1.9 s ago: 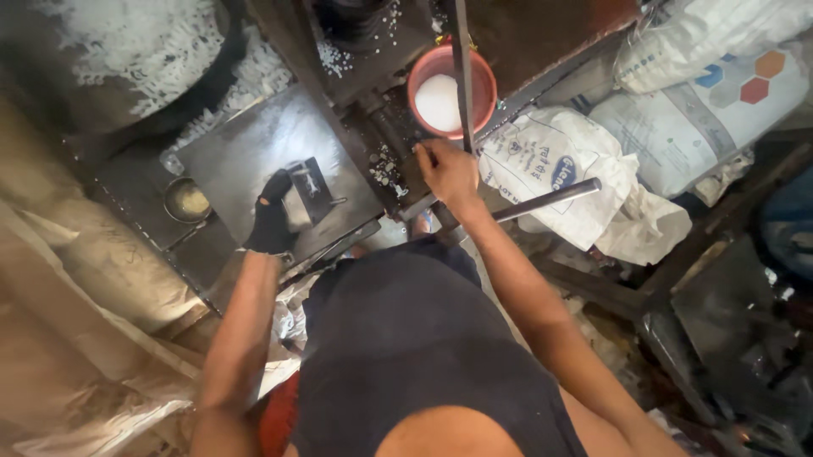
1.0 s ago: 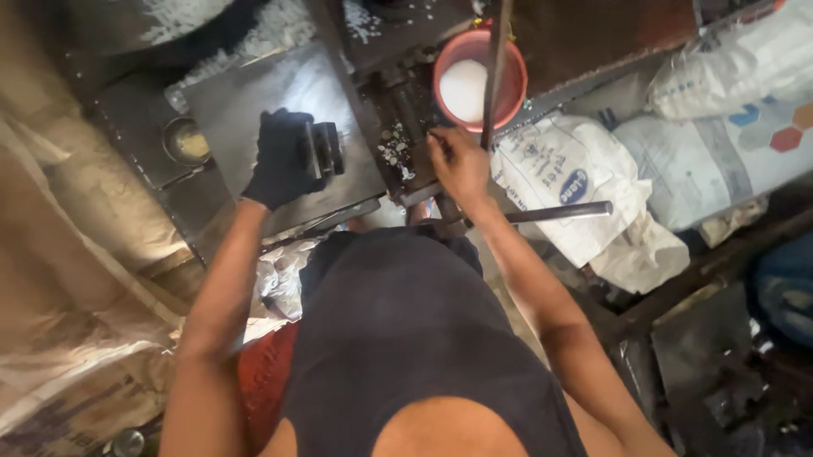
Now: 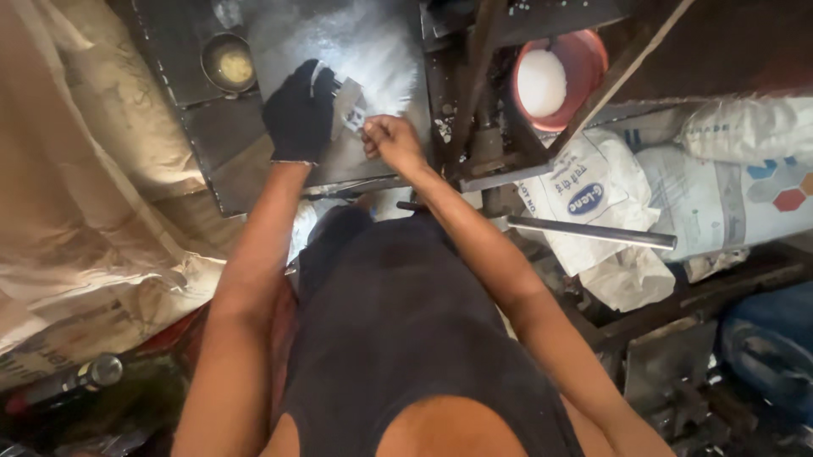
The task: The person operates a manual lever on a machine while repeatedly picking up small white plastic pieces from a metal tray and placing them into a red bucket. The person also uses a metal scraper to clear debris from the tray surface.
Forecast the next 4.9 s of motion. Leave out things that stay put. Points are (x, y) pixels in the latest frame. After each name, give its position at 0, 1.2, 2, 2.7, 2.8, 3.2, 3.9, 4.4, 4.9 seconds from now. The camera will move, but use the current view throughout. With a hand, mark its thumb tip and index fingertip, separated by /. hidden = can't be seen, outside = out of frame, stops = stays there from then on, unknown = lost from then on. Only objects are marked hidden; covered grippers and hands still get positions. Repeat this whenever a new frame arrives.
metal mould block with pins: (348, 107) (321, 104) (336, 112) (336, 112) (336, 112) (329, 101) (409, 31) (437, 19) hidden
flat metal mould plate: hidden hidden hidden (384, 132) (379, 132) (355, 114) (415, 47) (437, 24) hidden
left hand: (325, 73)/(319, 63) (319, 125)/(298, 105) (443, 50)/(439, 22) (364, 165)/(351, 145) (330, 166)/(318, 149) (328, 129)/(310, 95) (405, 74)/(390, 22) (431, 37)/(418, 14) (442, 42)/(445, 24)
right hand: (368, 125)/(363, 128) (322, 84)/(314, 78) (513, 127)/(516, 126) (398, 171)/(404, 132) (371, 149)/(401, 102) (340, 129)/(362, 93) (500, 127)/(505, 118) stops

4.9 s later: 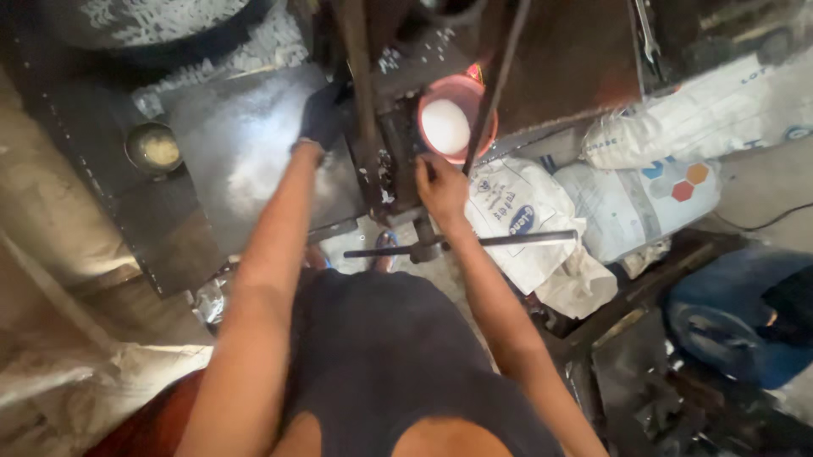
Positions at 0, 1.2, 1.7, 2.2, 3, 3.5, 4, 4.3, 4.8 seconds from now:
steel vise crossbar handle: (427, 248) (435, 243) (424, 243) (437, 240) (445, 239) stops
left hand: (354, 95)/(354, 79) (339, 284)/(330, 276) (345, 294)/(341, 291) (366, 211)/(361, 189) (394, 148)/(397, 149) (394, 152)/(394, 146) stops
right hand: (419, 158)/(421, 155) (601, 200)/(573, 179) (544, 159)/(547, 179) (537, 155)/(537, 166) outside outside outside outside outside

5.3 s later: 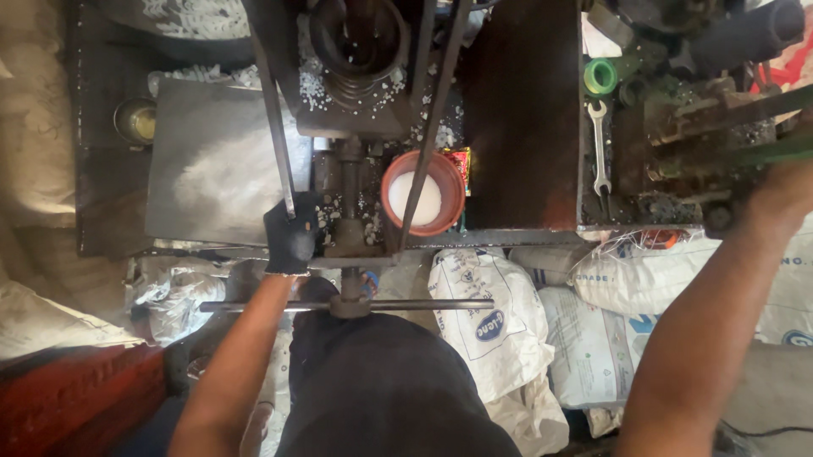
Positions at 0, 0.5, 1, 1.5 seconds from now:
green machine lever: (762, 154) (780, 121) (798, 125) hidden
left hand: (309, 200)/(317, 197) (304, 196)/(313, 193) (297, 215)/(301, 210) (269, 307)/(255, 301)
right hand: (801, 122)/(782, 121) (784, 100)/(781, 101) outside/(805, 218) (652, 263)/(672, 256)

